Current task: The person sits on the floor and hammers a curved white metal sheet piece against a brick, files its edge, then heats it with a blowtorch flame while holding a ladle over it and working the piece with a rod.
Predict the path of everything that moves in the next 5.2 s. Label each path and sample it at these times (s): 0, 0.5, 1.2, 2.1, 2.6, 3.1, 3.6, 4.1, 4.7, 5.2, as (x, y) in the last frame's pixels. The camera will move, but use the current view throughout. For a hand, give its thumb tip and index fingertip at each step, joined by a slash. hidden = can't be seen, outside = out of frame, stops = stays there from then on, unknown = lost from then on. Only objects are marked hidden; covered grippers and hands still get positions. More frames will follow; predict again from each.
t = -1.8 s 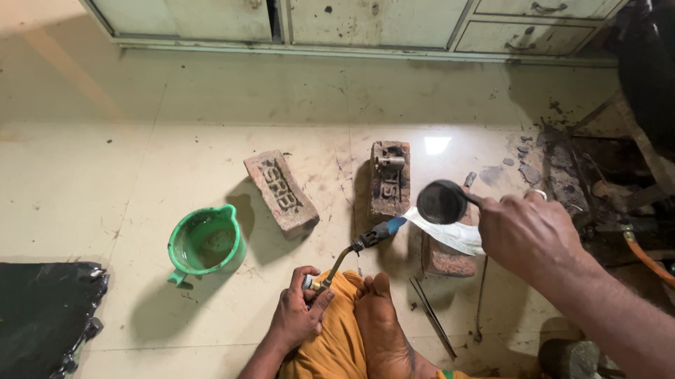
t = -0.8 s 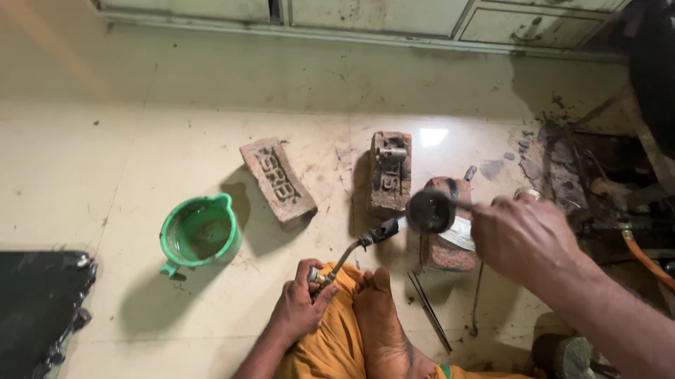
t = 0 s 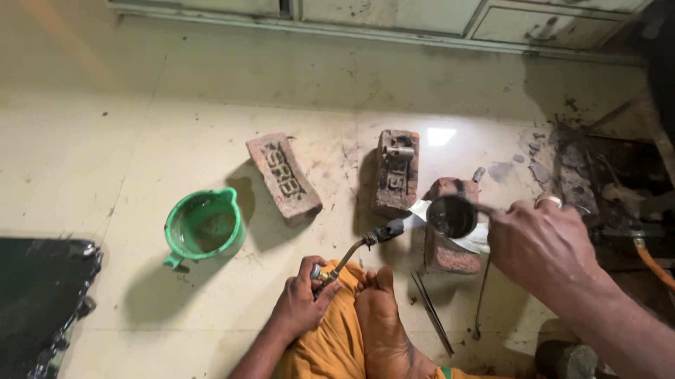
brass gas blowtorch: (332, 275) (332, 276) (333, 277) (331, 277) (322, 237) (340, 217) stops
small dark metal cup: (451, 217) (443, 215) (441, 228) (455, 221) (476, 287) (454, 298) stops
teal-handled pliers: (489, 212) (484, 212) (481, 222) (493, 217) (510, 297) (476, 308) (511, 328) (507, 311) (503, 318) (503, 318)
green plastic mug: (205, 226) (205, 226) (205, 226) (205, 226) (205, 226) (205, 226) (205, 226) (205, 226) (251, 235) (376, 237)
left hand: (337, 285)/(321, 263) (338, 285)/(323, 263) (338, 286)/(324, 263) (336, 286)/(321, 265) (327, 242)/(313, 227) (341, 213)/(331, 208) (335, 221)/(327, 209) (246, 274)/(207, 244) (270, 267)/(247, 260) (362, 275)/(353, 254)
right hand: (511, 228)/(516, 234) (502, 231)/(513, 242) (508, 237)/(514, 239) (509, 239)/(520, 248) (516, 310)/(524, 316) (481, 324)/(486, 327) (511, 337)/(521, 346) (507, 324)/(512, 322) (381, 273)/(370, 253) (376, 240)/(371, 234)

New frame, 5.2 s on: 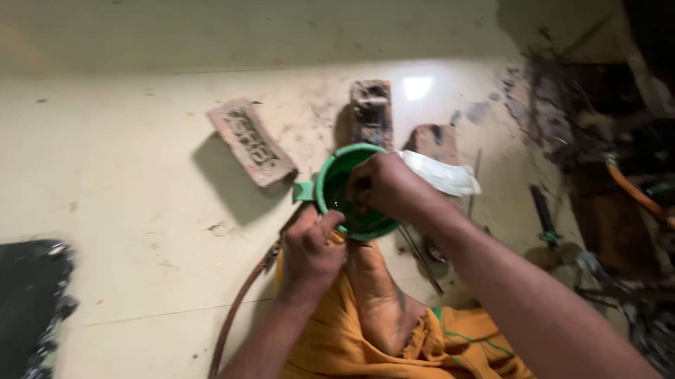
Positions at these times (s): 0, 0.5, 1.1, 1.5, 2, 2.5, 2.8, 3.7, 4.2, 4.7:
brass gas blowtorch: (320, 181) (320, 181) (320, 181) (320, 181) (320, 181) (320, 181) (320, 181) (320, 181) (320, 181) (303, 191)
green plastic mug: (356, 193) (343, 162) (263, 190) (324, 194) (238, 187) (153, 215) (154, 218) stops
long metal tweezers: (421, 260) (421, 260) (421, 260) (421, 260) (421, 260) (421, 260) (421, 260) (421, 260) (421, 260) (406, 240)
left hand: (349, 234)/(337, 214) (336, 211)/(322, 193) (261, 237)/(244, 221) (320, 242)/(302, 220) (238, 235)/(224, 221) (170, 237)/(150, 242) (173, 252)/(114, 237) (411, 337)/(407, 299) (362, 270)/(345, 246) (297, 222)/(283, 215)
right hand: (359, 197)/(353, 192) (452, 237)/(449, 232) (473, 216)/(464, 200) (316, 203)/(308, 202) (445, 222)/(438, 212) (545, 241)/(539, 226) (446, 325)/(442, 310) outside/(450, 336) (446, 355)/(444, 307) (395, 284)/(394, 269)

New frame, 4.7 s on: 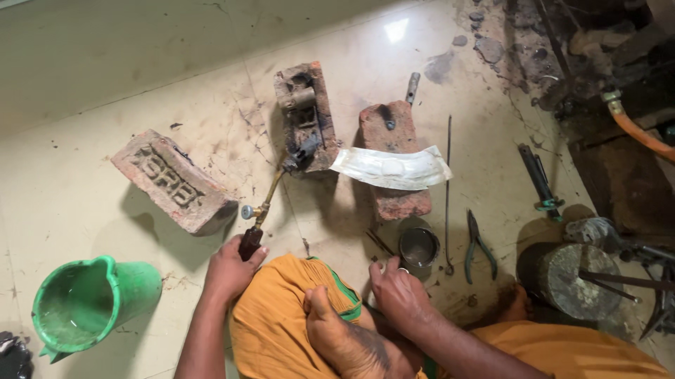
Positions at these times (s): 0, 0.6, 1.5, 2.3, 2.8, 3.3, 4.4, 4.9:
brass gas blowtorch: (262, 213) (302, 256) (297, 259) (293, 256) stops
long metal tweezers: (382, 246) (398, 275) (439, 263) (455, 201) (410, 178) (412, 180) (393, 176) (396, 177)
left hand: (265, 246)/(251, 239) (278, 303)/(269, 291) (281, 304)/(273, 294) (284, 299)/(275, 294) (288, 295)/(278, 292) stops
right hand: (386, 286)/(382, 270) (410, 302)/(413, 289) (462, 270)/(449, 262) (490, 218)/(486, 207) (454, 195)/(436, 177) (451, 189)/(440, 179) (431, 184)/(421, 175) (435, 187)/(425, 176)

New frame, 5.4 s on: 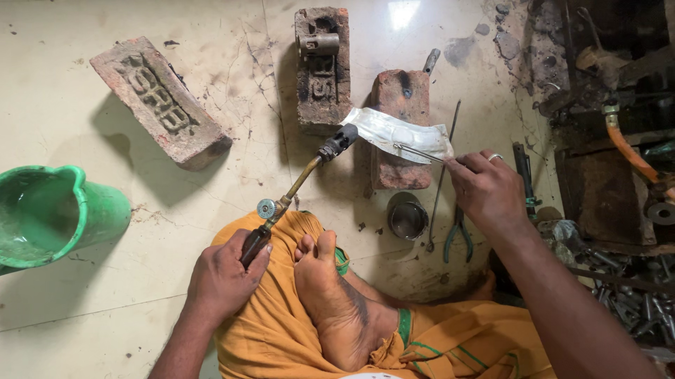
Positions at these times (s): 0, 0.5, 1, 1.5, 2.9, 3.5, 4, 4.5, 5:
long metal tweezers: (422, 153) (442, 186) (424, 227) (431, 162) (445, 170) (443, 159) (414, 150) stops
right hand: (454, 173)/(445, 161) (469, 210)/(465, 199) (448, 244)/(442, 233) (456, 181)/(451, 172) (471, 190)/(466, 180) (471, 182)/(466, 172) (441, 170)/(435, 158) stops

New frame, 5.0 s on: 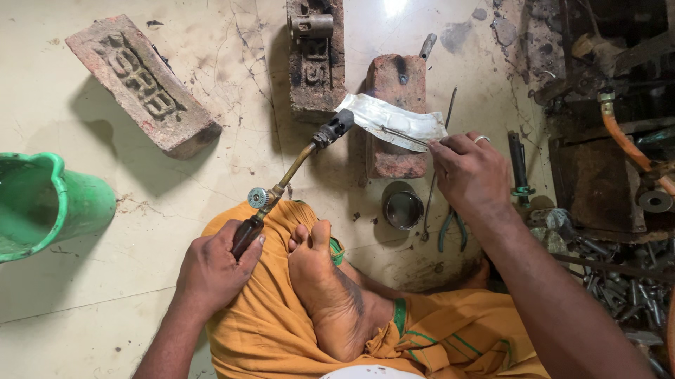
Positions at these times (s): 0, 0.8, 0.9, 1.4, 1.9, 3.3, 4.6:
long metal tweezers: (408, 137) (408, 137) (408, 138) (407, 139) (398, 135) (408, 140) (428, 222)
right hand: (439, 156)/(430, 145) (438, 158)/(429, 146) (438, 158)/(430, 147) (435, 159)/(429, 147) (426, 154)/(418, 141) (432, 156)/(431, 149) (447, 236)/(442, 228)

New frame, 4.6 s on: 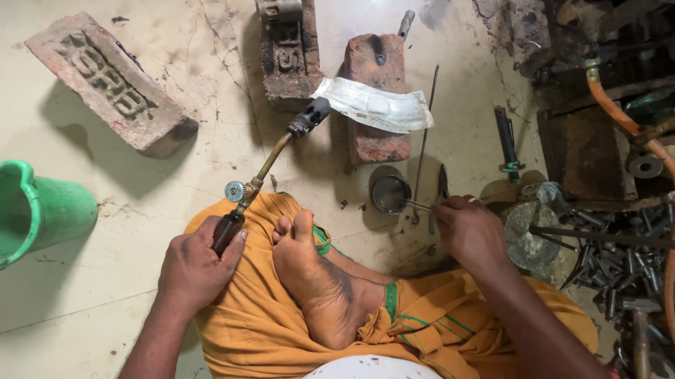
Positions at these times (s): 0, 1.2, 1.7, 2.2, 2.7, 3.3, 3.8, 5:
long metal tweezers: (420, 205) (412, 128) (414, 130) (417, 129) (426, 128) (431, 174) (423, 146) (420, 132)
right hand: (439, 218)/(434, 210) (443, 147)/(435, 136) (444, 148)/(436, 138) (447, 148)/(441, 140) (456, 148)/(449, 139) (453, 188)/(451, 181) (444, 165)/(446, 154) (444, 153)/(442, 145)

